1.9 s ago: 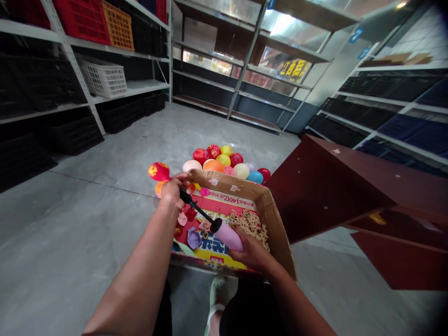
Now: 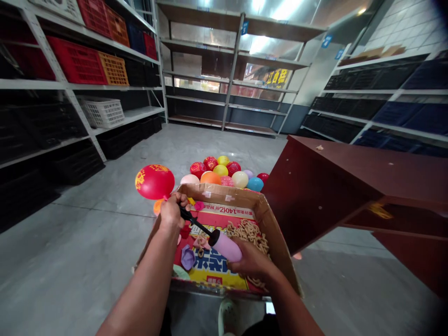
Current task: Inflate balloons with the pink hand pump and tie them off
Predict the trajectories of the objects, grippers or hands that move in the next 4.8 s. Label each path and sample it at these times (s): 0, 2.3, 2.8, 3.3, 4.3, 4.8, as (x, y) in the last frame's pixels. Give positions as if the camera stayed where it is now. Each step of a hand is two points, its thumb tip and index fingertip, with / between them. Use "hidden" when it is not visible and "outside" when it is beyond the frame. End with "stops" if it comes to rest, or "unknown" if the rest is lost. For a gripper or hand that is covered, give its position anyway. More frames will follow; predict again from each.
red balloon with gold print: (155, 182) (152, 183) (159, 182) (164, 185) (166, 179) (135, 175)
left hand: (182, 197)/(177, 199) (183, 199)/(178, 201) (188, 201)/(184, 203) (193, 204)/(188, 207) (194, 203)/(189, 207) (174, 196)/(169, 200)
right hand: (233, 268)/(229, 251) (238, 272)/(228, 255) (229, 268)/(223, 254) (226, 265)/(222, 253) (222, 263)/(221, 248) unknown

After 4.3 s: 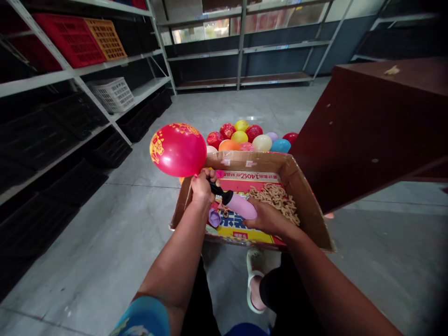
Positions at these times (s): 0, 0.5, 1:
red balloon with gold print: (178, 149) (147, 149) (167, 142)
left hand: (211, 170)/(206, 174) (190, 166)/(185, 169) (203, 167)/(198, 172)

